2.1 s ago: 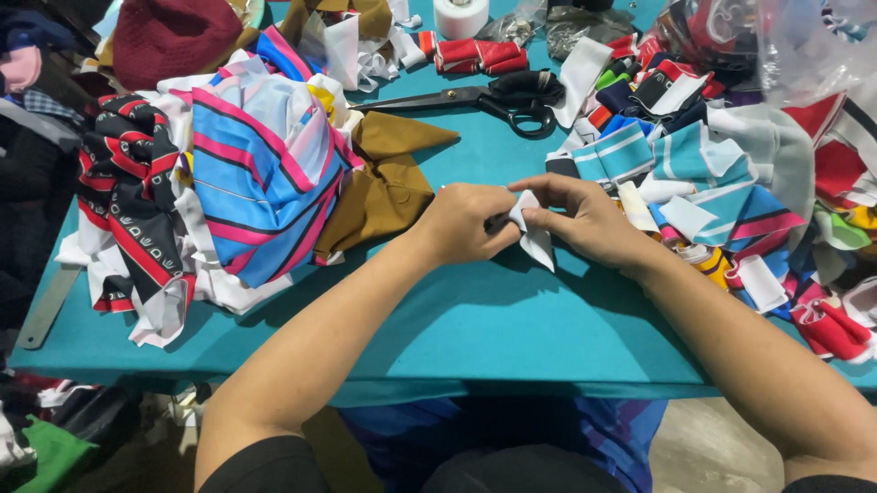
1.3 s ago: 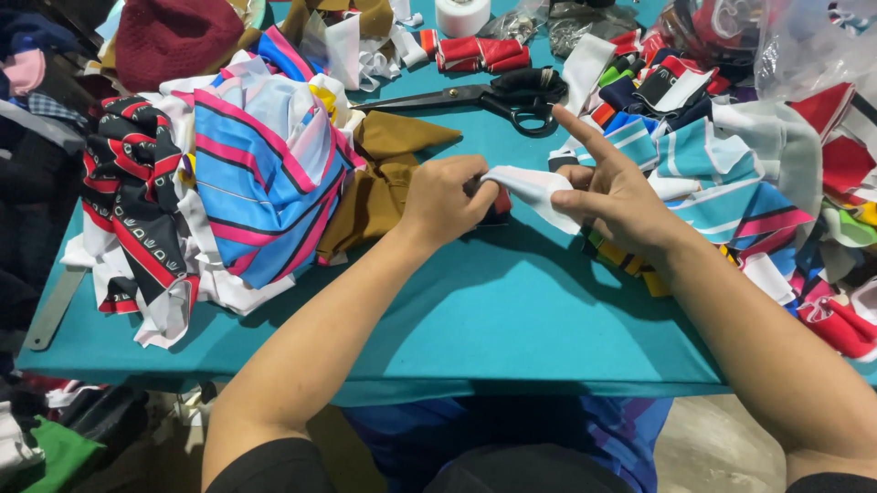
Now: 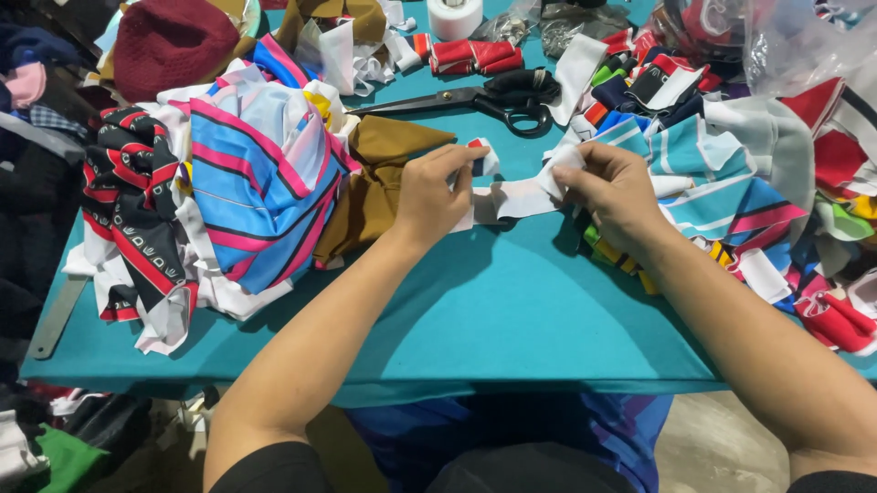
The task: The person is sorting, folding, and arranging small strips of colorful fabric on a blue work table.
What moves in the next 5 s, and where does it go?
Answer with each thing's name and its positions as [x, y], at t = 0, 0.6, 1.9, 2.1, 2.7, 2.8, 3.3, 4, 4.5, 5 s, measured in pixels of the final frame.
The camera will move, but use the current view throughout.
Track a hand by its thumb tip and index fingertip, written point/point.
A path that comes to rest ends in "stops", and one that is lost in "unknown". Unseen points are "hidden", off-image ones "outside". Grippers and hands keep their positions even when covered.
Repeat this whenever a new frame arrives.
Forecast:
navy, orange and white striped fabric strip: [504, 199] [504, 200] [503, 199] [506, 199] [509, 197] [508, 197] [516, 197] [518, 201] stops
left hand: [470, 161]/[492, 147] [483, 172]/[467, 168] [459, 149]/[451, 152] [467, 158]/[453, 152] [487, 167]/[488, 166] [492, 168]/[490, 166] [510, 180]/[507, 181] [517, 188]/[514, 185] [521, 192]/[524, 191] [520, 200]/[525, 185]
right hand: [553, 169]/[557, 161] [531, 195]/[534, 190] [568, 172]/[572, 158] [576, 160]/[576, 136] [548, 180]/[547, 161] [542, 182]/[551, 164] [528, 192]/[536, 184] [524, 197]/[524, 192] [524, 196]/[520, 198] [531, 186]/[521, 198]

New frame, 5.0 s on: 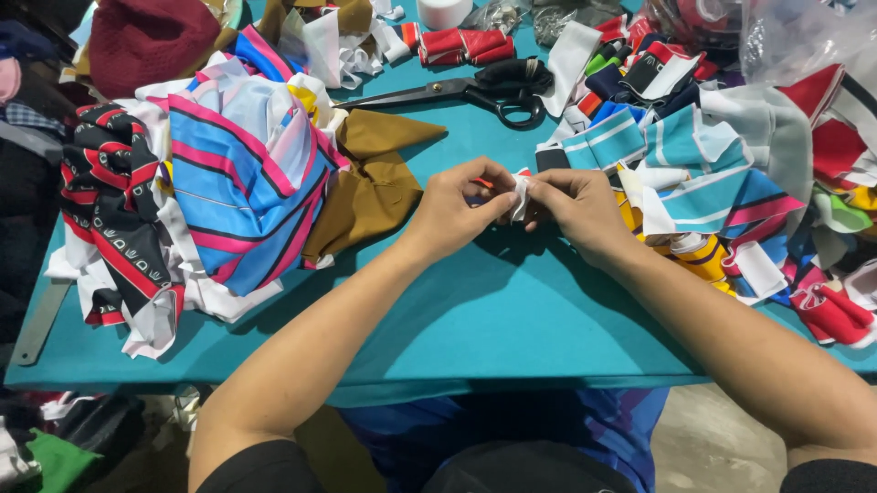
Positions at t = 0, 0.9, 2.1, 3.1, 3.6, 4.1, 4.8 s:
navy, orange and white striped fabric strip: [515, 197] [511, 198] [506, 199] [532, 191] [550, 145] [501, 222] [533, 233]
left hand: [512, 195]/[517, 180] [507, 190]/[502, 187] [512, 189]/[507, 181] [513, 217]/[521, 190] [417, 147]/[438, 114] [378, 242]/[415, 210] [429, 238]/[432, 222]
right hand: [523, 180]/[512, 193] [562, 232]/[566, 196] [523, 202]/[515, 181] [605, 156]/[597, 159] [692, 128]/[698, 136] [625, 197]/[626, 202] [649, 196]/[644, 195]

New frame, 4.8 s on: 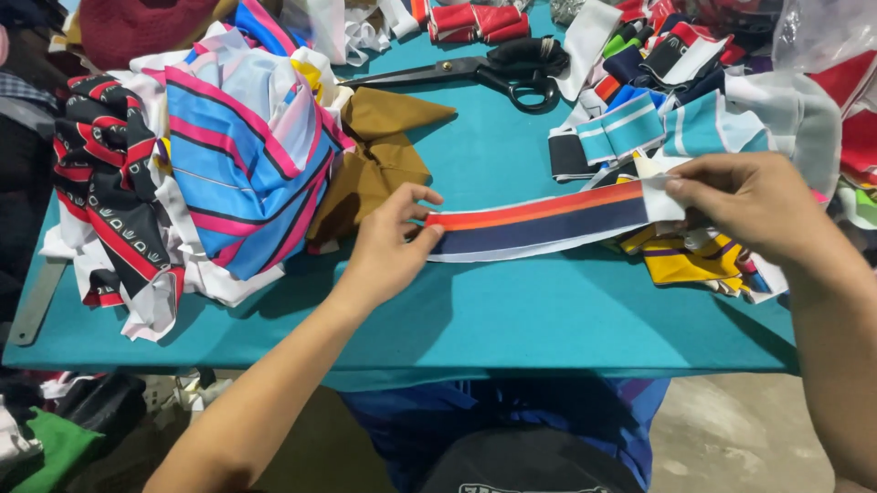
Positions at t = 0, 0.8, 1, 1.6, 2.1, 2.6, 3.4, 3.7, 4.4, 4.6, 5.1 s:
navy, orange and white striped fabric strip: [545, 222] [560, 210] [559, 211] [561, 213] [553, 216] [466, 246] [493, 236] stops
left hand: [438, 224]/[442, 208] [450, 227]/[441, 230] [452, 231]/[447, 233] [454, 242]/[443, 223] [466, 249]/[469, 232] [434, 204]/[437, 194] [463, 251]/[460, 220] [472, 278]/[469, 228] [468, 262]/[464, 233] [467, 260]/[464, 237] [463, 253]/[461, 236]
right hand: [668, 186]/[662, 185] [685, 166]/[685, 170] [685, 160]/[686, 164] [680, 158]/[680, 160] [652, 155]/[646, 155] [460, 229]/[453, 205] [600, 251]/[607, 209] [561, 198]/[571, 187] [552, 190]/[582, 227] [540, 197]/[547, 183] [536, 202]/[552, 204]

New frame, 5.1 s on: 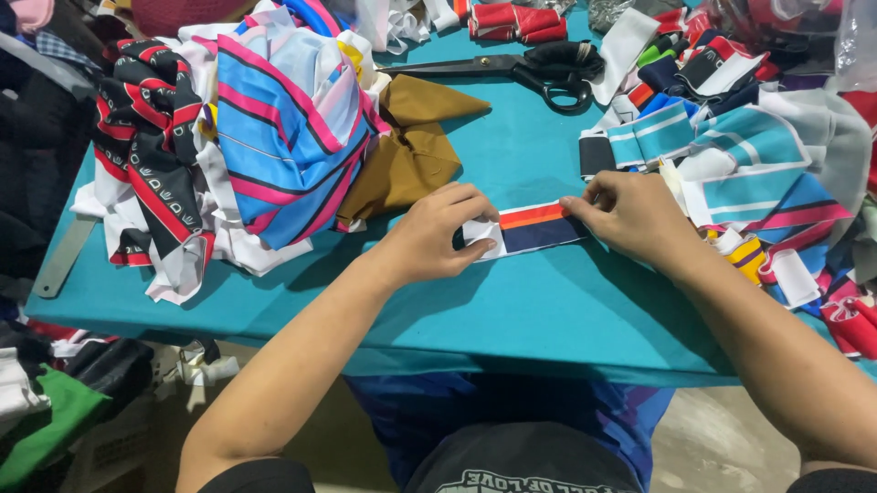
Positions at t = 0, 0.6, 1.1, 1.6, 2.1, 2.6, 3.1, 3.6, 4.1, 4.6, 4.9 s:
navy, orange and white striped fabric strip: [528, 229] [539, 227] [598, 200] [565, 209] [527, 217] [541, 214] [547, 219] [543, 215] [564, 200] stops
left hand: [494, 241]/[495, 224] [548, 186]/[562, 148] [570, 222]/[581, 224] [522, 188]/[530, 179] [508, 161]/[509, 157] [518, 190]/[524, 177] [522, 204]/[525, 202] [535, 200]/[548, 164] [563, 194]/[570, 190] [561, 185]/[567, 178] [560, 190]/[563, 181]
right hand: [567, 200]/[581, 203] [583, 199]/[582, 194] [626, 178]/[622, 158] [597, 183]/[592, 151] [527, 201]/[518, 174] [567, 210]/[563, 188] [574, 203]/[579, 201] [556, 201]/[554, 196] [573, 169]/[572, 167] [572, 180]/[571, 179] [571, 175]/[565, 174]

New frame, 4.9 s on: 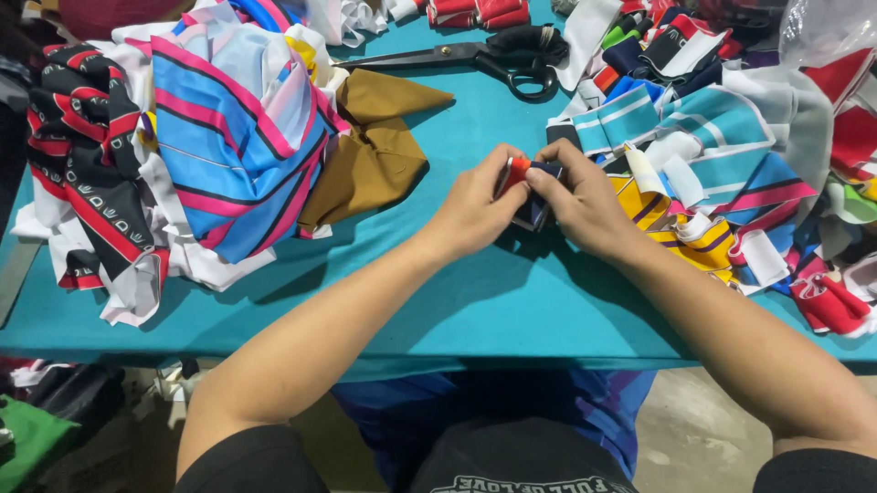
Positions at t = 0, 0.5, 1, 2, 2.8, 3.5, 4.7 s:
navy, orange and white striped fabric strip: [528, 188] [545, 175] [539, 181] [527, 185] [526, 188] [527, 184] [529, 179]
right hand: [535, 168]/[531, 167] [561, 144]/[556, 146] [546, 153]/[544, 153] [566, 142]/[600, 189] [561, 140]/[587, 185] [552, 139]/[544, 139] [529, 172]/[527, 165]

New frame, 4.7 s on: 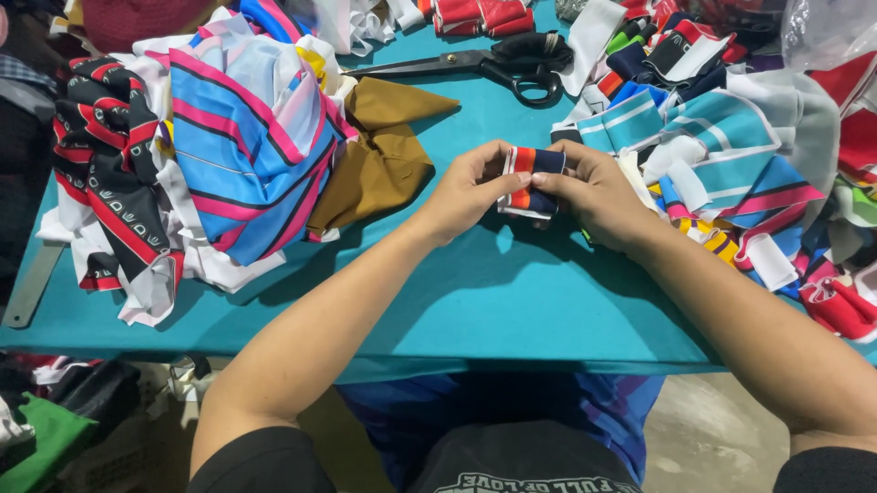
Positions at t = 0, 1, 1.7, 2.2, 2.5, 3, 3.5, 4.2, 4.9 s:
navy, orange and white striped fabric strip: [532, 181] [527, 179] [522, 187] [523, 179] [518, 176] [515, 174] [517, 174] [528, 169] [534, 177]
left hand: [527, 176]/[531, 170] [516, 172]/[526, 157] [514, 168]/[523, 166] [519, 169]/[533, 159] [520, 166]/[529, 155] [520, 165]/[528, 153] [522, 168]/[529, 152] [523, 172]/[527, 165] [523, 172]/[528, 173]
right hand: [532, 174]/[530, 167] [548, 173]/[534, 156] [553, 182]/[524, 171] [569, 195]/[580, 165] [556, 213]/[543, 182] [542, 170]/[575, 196] [545, 168]/[555, 144] [541, 162]/[535, 158] [538, 173]/[532, 163]

